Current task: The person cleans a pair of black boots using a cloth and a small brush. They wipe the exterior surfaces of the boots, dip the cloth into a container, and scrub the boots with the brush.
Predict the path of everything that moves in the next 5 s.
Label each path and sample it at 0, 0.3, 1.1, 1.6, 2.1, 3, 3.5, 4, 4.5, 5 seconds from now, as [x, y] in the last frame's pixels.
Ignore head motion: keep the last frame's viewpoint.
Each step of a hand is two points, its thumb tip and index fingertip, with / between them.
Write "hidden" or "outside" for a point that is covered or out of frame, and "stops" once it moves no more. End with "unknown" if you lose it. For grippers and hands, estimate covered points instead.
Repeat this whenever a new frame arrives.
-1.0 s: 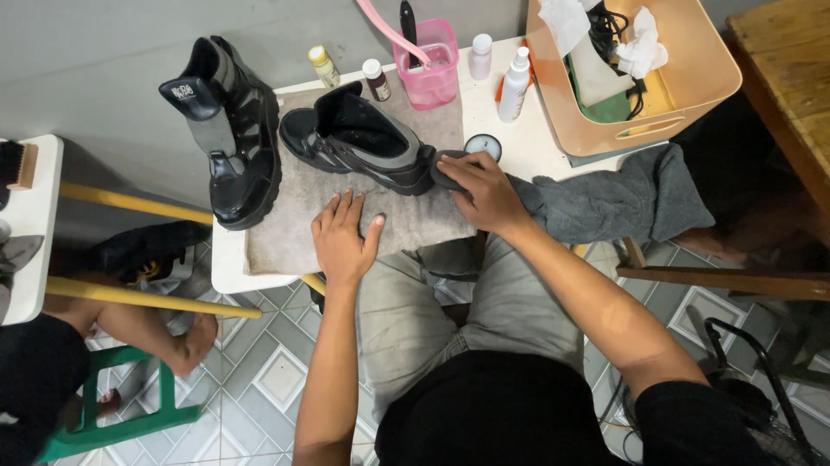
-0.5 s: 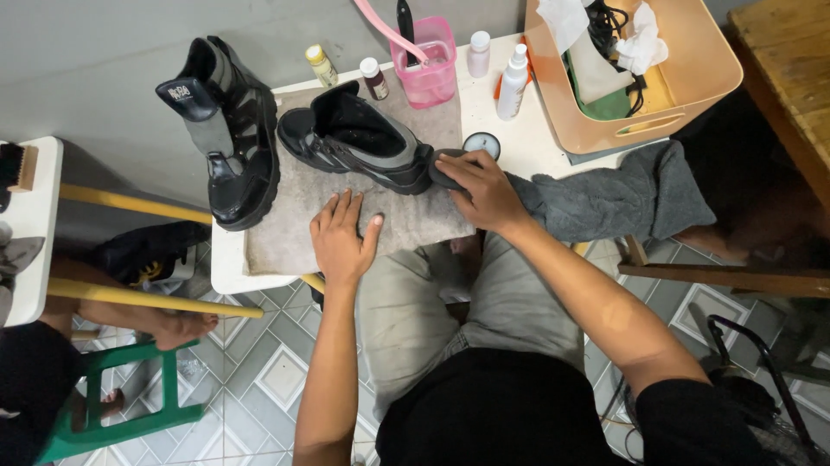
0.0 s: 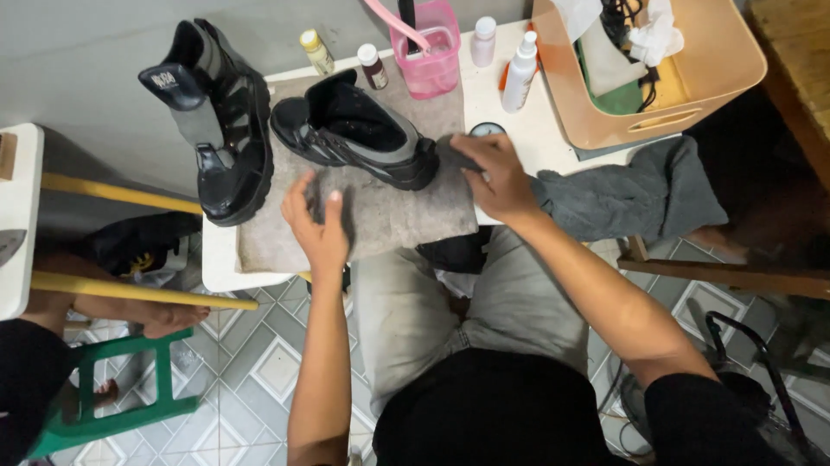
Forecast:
round dark polishing pad: [459, 154] [457, 172] [434, 201] [412, 214] [424, 165] [397, 132] [427, 125] [452, 115] [448, 205] [444, 211]
left hand: [335, 192]/[313, 172] [363, 165]/[312, 136] [366, 181]/[330, 147] [372, 185]/[329, 145] [369, 184]/[327, 145] [369, 183]/[329, 146] stops
right hand: [464, 166]/[450, 141] [459, 172]/[444, 162] [442, 198]/[426, 189] [428, 229]/[406, 213] [443, 209]/[435, 184] [417, 152]/[392, 132] [428, 131]/[408, 127] [458, 133]/[441, 107] [458, 196]/[451, 178] [456, 213]/[449, 195]

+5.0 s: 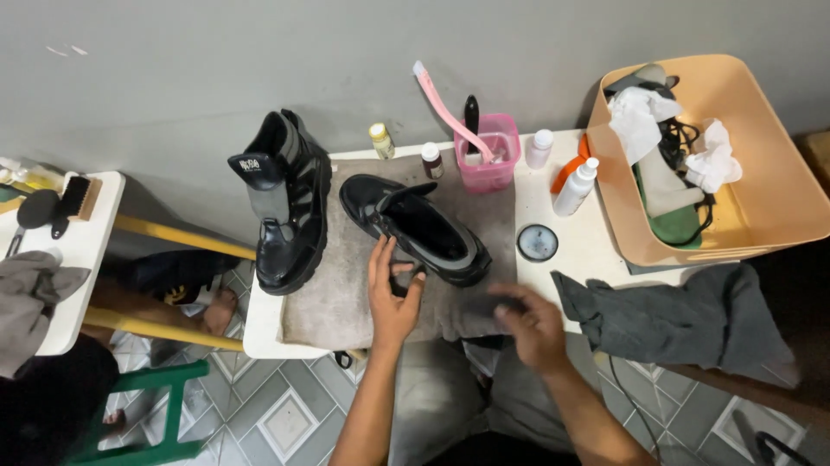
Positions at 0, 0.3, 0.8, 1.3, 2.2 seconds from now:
round dark polishing pad: [490, 308] [501, 281] [520, 268] [523, 249] [592, 301]
left hand: [417, 274]/[392, 237] [419, 274]/[393, 236] [416, 273]/[391, 237] [414, 274]/[391, 239] [451, 287]/[425, 256]
right hand: [502, 312]/[497, 292] [505, 290]/[510, 269] [538, 271]/[540, 251] [532, 273]/[522, 246] [591, 304]/[600, 284]

